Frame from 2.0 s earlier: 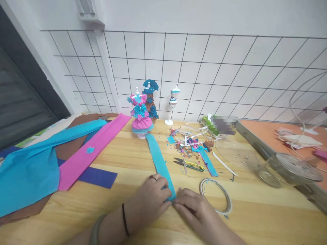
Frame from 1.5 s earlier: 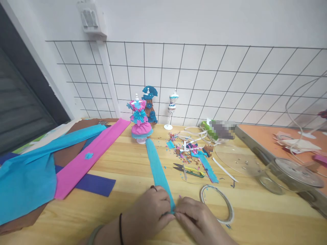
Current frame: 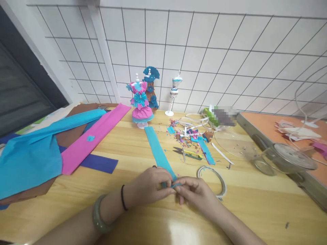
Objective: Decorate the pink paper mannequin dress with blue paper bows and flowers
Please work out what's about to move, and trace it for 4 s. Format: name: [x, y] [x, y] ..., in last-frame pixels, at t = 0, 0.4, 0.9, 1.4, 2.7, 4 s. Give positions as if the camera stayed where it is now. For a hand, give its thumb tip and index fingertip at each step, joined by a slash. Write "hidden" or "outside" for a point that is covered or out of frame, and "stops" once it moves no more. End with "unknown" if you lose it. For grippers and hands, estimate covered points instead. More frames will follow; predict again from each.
left hand: [173, 192]/[170, 191] [174, 182]/[174, 180] [173, 177]/[173, 177] [173, 177]/[173, 176] [173, 178]/[169, 176] [173, 178]/[173, 169]
right hand: [175, 188]/[172, 188] [179, 178]/[178, 178] [180, 178]/[178, 177] [183, 178]/[180, 179] [183, 186]/[176, 185] [180, 182]/[178, 178]

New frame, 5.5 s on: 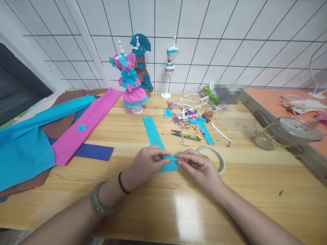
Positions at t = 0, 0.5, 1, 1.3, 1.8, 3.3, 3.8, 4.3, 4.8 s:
right hand: [179, 162]/[175, 159] [178, 162]/[174, 161] [177, 164]/[172, 161] [176, 164]/[172, 161] [177, 163]/[173, 163] [180, 160]/[179, 160] [182, 161]/[179, 160] [181, 162]/[180, 155] [179, 168]/[176, 152]

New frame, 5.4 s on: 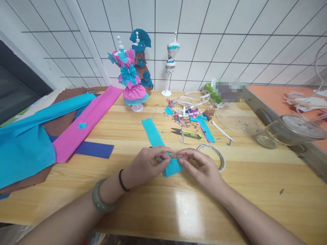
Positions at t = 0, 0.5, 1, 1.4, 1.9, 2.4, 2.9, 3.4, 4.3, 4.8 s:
left hand: [167, 161]/[173, 153] [170, 161]/[174, 158] [169, 159]/[171, 157] [169, 158]/[171, 157] [170, 160]/[172, 161] [170, 161]/[172, 162] [170, 159]/[171, 158] [167, 158]/[168, 157] [164, 161]/[172, 162] [173, 169]/[175, 163]

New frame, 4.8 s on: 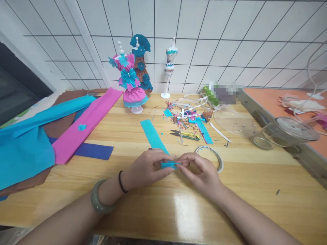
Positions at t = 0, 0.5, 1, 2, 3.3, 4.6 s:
left hand: [172, 170]/[174, 164] [170, 165]/[172, 169] [168, 164]/[170, 168] [169, 161]/[170, 158] [169, 162]/[168, 162] [166, 159]/[168, 161]

